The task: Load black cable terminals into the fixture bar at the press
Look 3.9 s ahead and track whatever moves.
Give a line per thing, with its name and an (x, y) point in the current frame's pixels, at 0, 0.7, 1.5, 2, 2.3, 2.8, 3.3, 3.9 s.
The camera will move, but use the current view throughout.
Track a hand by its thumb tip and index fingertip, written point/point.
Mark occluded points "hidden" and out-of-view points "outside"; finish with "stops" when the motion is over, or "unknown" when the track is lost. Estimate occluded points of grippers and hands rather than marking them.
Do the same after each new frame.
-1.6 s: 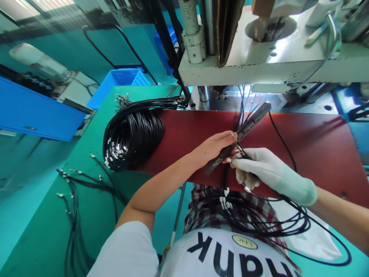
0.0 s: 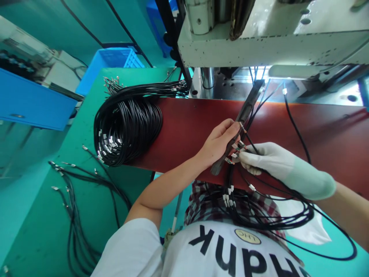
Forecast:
bundle of black cables with metal terminals: (304, 208) (302, 211) (316, 219) (330, 227) (326, 221) (318, 219) (310, 219) (315, 220)
dark metal fixture bar: (238, 127) (237, 129) (235, 133) (240, 134) (240, 134) (243, 134) stops
left hand: (244, 122)/(239, 134) (241, 123)/(239, 135) (242, 124)/(238, 136) (246, 127)/(239, 139) (245, 128)/(241, 140) (247, 128)/(241, 139) (248, 132)/(242, 142) (249, 131)/(240, 141)
right hand: (239, 158)/(244, 169) (233, 154)/(235, 156) (232, 151)/(231, 156) (247, 153)/(243, 151) (249, 153)/(247, 161) (244, 152)/(242, 157) (239, 152)/(239, 157) (255, 151)/(258, 151)

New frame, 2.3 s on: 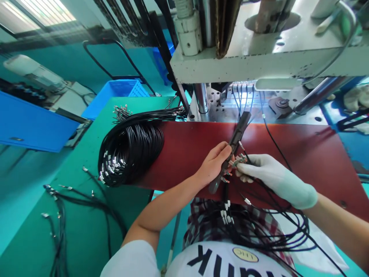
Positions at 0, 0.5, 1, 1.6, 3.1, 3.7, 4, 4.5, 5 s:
bundle of black cables with metal terminals: (300, 222) (297, 221) (292, 223) (297, 224) (297, 216) (301, 215) (311, 229) (305, 223) (304, 222)
dark metal fixture bar: (230, 152) (232, 152) (232, 150) (233, 151) (238, 153) (237, 152) (235, 155) (242, 154) (238, 157)
left hand: (233, 147)/(232, 156) (234, 147)/(232, 156) (235, 150)/(233, 158) (236, 149)/(231, 157) (240, 154)/(234, 161) (239, 152)/(234, 159) (238, 152)/(234, 160) (240, 155)/(236, 162) (244, 159)/(236, 163)
right hand: (237, 167)/(237, 175) (234, 166)/(234, 171) (230, 167)/(232, 172) (244, 165)/(247, 166) (261, 153)/(250, 154) (264, 173)/(265, 166) (265, 176)/(265, 176) (245, 162)/(248, 169) (243, 162)/(247, 170)

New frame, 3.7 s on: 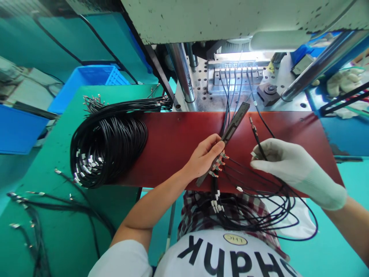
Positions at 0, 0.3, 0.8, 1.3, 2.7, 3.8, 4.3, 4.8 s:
bundle of black cables with metal terminals: (285, 202) (290, 212) (287, 208) (287, 207) (287, 204) (288, 200) (285, 196) (279, 195)
left hand: (226, 143)/(221, 151) (225, 143)/(221, 152) (226, 146)/(224, 154) (231, 150)/(224, 155) (229, 147)/(223, 153) (230, 146)/(224, 152) (227, 142)/(224, 150) (228, 147)/(223, 153)
right hand: (252, 163)/(253, 156) (252, 166)/(252, 166) (232, 153)/(236, 160) (230, 153)/(235, 161) (233, 144)/(237, 153) (276, 121)/(251, 131) (255, 127)/(245, 138) (236, 139)/(245, 152)

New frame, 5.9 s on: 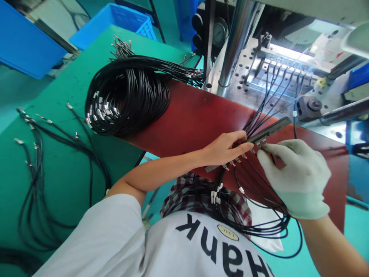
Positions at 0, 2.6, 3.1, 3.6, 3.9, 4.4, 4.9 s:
bundle of black cables with metal terminals: (281, 215) (282, 187) stops
dark metal fixture bar: (249, 143) (287, 143) stops
bundle of black cables with white tags: (220, 177) (247, 133) (255, 154) (175, 160) (169, 132) (175, 111) (175, 111)
dark metal fixture bar: (287, 68) (287, 68) (275, 83) (262, 98) (252, 110) (264, 111) (274, 115)
left hand: (259, 146)/(244, 151) (291, 96)/(293, 101) (310, 117)/(313, 125) (211, 83)/(201, 110) (222, 70)/(214, 56) (246, 110)/(250, 105) (246, 112)/(251, 106)

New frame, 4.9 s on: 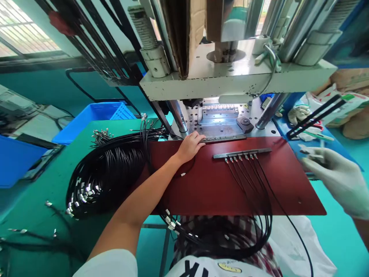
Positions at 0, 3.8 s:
bundle of black cables with metal terminals: (259, 206) (266, 214)
dark metal fixture bar: (242, 154) (253, 148)
dark metal fixture bar: (223, 139) (217, 146)
left hand: (204, 145)/(207, 139) (248, 151)/(248, 150)
right hand: (305, 160)/(301, 148) (342, 198)/(328, 178)

